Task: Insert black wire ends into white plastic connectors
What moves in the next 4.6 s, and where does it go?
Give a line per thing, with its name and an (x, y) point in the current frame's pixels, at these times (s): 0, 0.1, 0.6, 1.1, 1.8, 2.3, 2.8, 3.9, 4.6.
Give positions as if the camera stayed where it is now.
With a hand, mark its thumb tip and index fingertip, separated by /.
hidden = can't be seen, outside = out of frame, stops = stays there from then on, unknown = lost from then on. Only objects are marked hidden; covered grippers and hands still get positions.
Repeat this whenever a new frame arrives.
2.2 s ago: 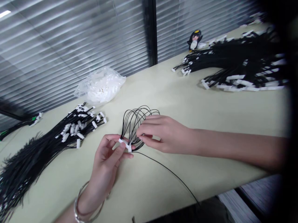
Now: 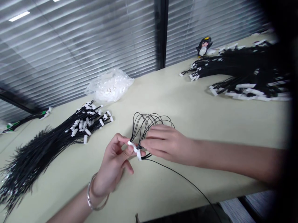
black wire harness with white connectors: (144, 131) (143, 130) (137, 127) (137, 125) (144, 130) (144, 130) (144, 131) (143, 137) (146, 139)
left hand: (133, 146)/(129, 144) (132, 145)/(128, 143) (124, 140)/(119, 137) (123, 140)/(118, 136) (133, 145)/(130, 142) (132, 146)/(130, 142) (133, 147)/(130, 142) (134, 153)/(127, 148) (134, 155)/(129, 149)
right hand: (146, 148)/(143, 144) (147, 147)/(141, 144) (148, 151)/(136, 155) (159, 98)/(155, 105) (150, 142)/(148, 144) (152, 145)/(155, 146) (150, 145)/(154, 144) (147, 149)/(146, 151) (148, 158)/(148, 157)

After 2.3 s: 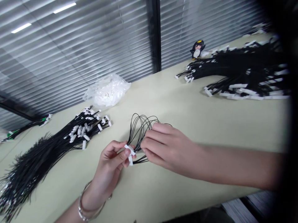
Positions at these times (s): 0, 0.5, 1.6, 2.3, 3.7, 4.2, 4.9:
black wire harness with white connectors: (140, 134) (140, 135) (139, 141) (142, 143) (142, 145) (138, 144) (124, 148)
left hand: (129, 150)/(126, 147) (130, 151)/(127, 147) (130, 158)/(123, 152) (130, 160)/(125, 154) (130, 160)/(127, 153) (128, 157)/(126, 150) (110, 158)/(110, 151)
right hand: (147, 148)/(151, 149) (146, 149)/(150, 147) (143, 153)/(143, 155) (144, 162)/(144, 161) (146, 164)/(147, 163) (142, 160)/(138, 163) (139, 141)/(132, 140)

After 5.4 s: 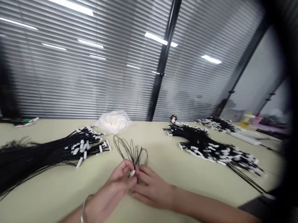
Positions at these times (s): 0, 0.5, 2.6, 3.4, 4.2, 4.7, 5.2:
black wire harness with white connectors: (132, 157) (147, 160) hidden hidden hidden hidden hidden
left hand: (136, 176)/(133, 168) (140, 176)/(137, 174) (132, 175)/(133, 166) (134, 174)/(135, 169) stops
right hand: (136, 193)/(130, 184) (180, 183)/(171, 176) unknown

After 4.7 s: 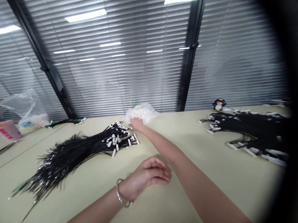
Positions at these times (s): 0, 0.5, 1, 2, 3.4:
handful of white plastic connectors: hidden hidden hidden (173, 129) (177, 140)
left hand: (165, 173)/(166, 167) (166, 173)/(167, 168) (165, 173)/(167, 168) (166, 170)/(168, 169) (118, 126)/(116, 122)
right hand: (131, 124)/(133, 121) (132, 125)/(135, 121) (132, 123)/(135, 120) (172, 127)/(174, 133) (184, 141)/(177, 137)

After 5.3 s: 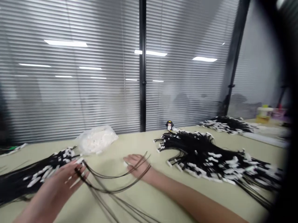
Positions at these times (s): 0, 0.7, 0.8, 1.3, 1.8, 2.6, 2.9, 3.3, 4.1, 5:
black wire harness with white connectors: (102, 187) (112, 211) (111, 211) (112, 211) (114, 209) (120, 215) outside outside outside outside
handful of white plastic connectors: (127, 162) (132, 167) (132, 170) stops
single white plastic connector: hidden hidden hidden hidden hidden (133, 162) (120, 185) (114, 187) (104, 202) (104, 204)
left hand: (73, 167)/(78, 169) (80, 185)/(85, 180) (80, 186)/(86, 180) (81, 184)/(85, 182) (81, 185)/(86, 180) (91, 194)/(95, 188) (94, 196)/(101, 190) (94, 203)/(101, 188) (99, 217)/(107, 202) (101, 209)/(106, 201)
right hand: (129, 165)/(125, 158) (139, 154)/(141, 153) (141, 151)/(143, 150) (142, 151)/(143, 149) (142, 151)/(142, 150) (133, 160)/(136, 158) (119, 180)/(122, 182) (114, 190)/(117, 186) (110, 198)/(108, 196) (108, 200)/(107, 196)

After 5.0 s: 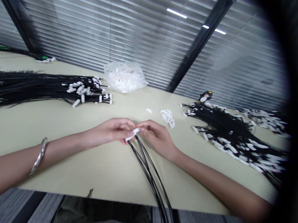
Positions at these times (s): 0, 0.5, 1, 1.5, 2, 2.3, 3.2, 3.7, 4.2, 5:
black wire harness with white connectors: (146, 164) (146, 164) (145, 164) (144, 164) (144, 164) (144, 164) (142, 164) (139, 165) stops
left hand: (135, 133)/(138, 130) (134, 136)/(139, 131) (134, 136)/(137, 136) (134, 137)/(140, 129) (134, 137)/(140, 127) (133, 134)/(139, 127) (132, 133)/(135, 128) stops
right hand: (141, 130)/(137, 127) (141, 132)/(137, 128) (141, 132)/(137, 127) (141, 132)/(141, 129) (140, 132)/(140, 126) (137, 135)/(138, 137) (139, 136)/(141, 143) (136, 140)/(137, 137) (136, 141)/(139, 145) (137, 140)/(135, 139)

